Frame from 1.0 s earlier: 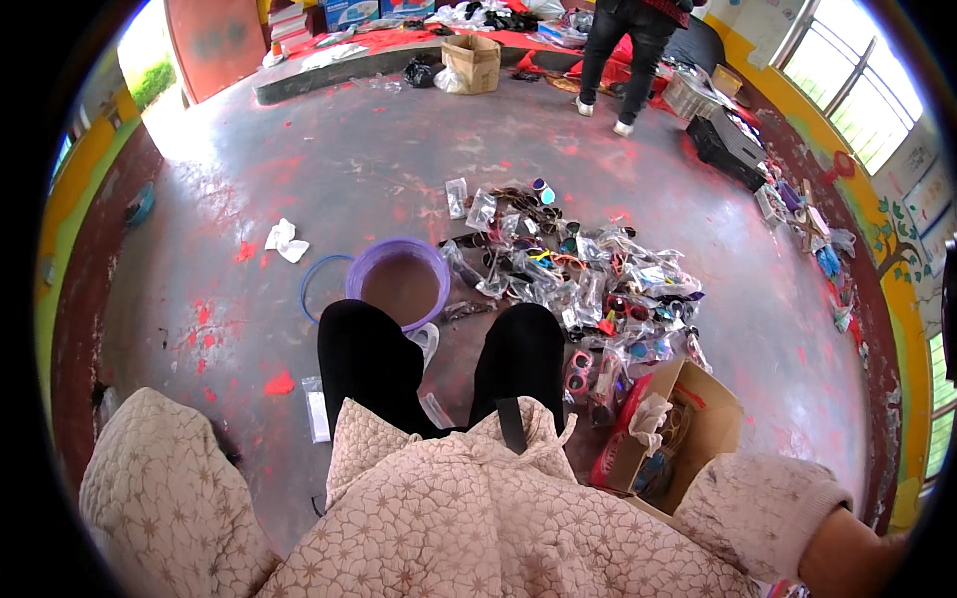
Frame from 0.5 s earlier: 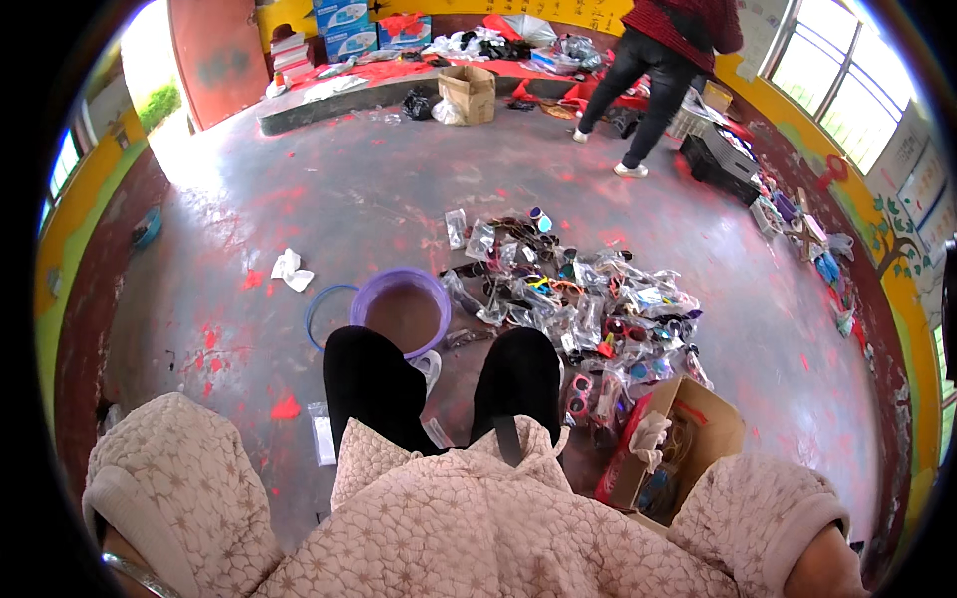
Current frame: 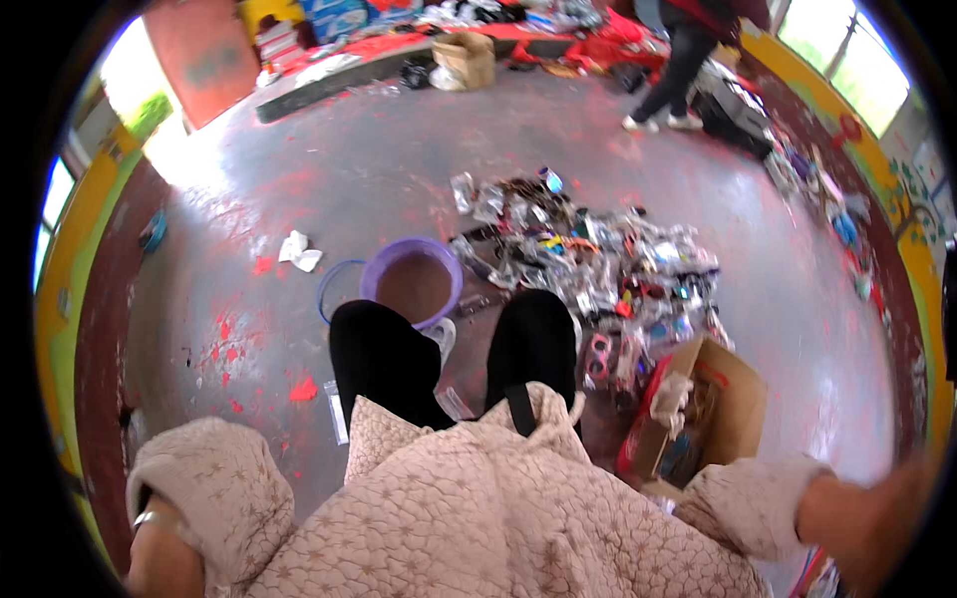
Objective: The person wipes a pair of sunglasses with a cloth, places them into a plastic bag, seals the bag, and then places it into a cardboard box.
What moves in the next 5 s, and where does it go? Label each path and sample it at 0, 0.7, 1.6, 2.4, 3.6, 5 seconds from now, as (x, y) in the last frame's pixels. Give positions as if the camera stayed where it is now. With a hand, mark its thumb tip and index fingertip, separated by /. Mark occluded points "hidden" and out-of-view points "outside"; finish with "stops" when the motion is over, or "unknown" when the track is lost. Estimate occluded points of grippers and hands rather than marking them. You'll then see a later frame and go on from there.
left hand: (318, 411)/(230, 297) (363, 331)/(350, 279) (363, 326)/(365, 300) (384, 338)/(390, 318) (395, 342)/(401, 320) (400, 367)/(414, 365)

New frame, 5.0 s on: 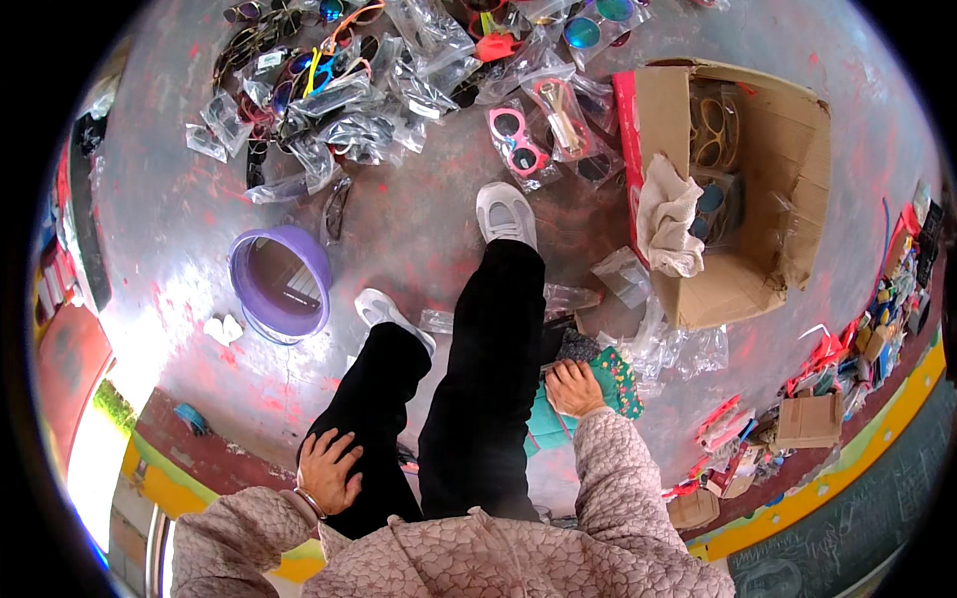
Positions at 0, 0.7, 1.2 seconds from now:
left hand: (358, 479)/(359, 451) (385, 495)/(385, 469) (396, 488)/(393, 470)
right hand: (549, 385)/(552, 373) (564, 389)/(561, 367) (582, 390)/(586, 366)

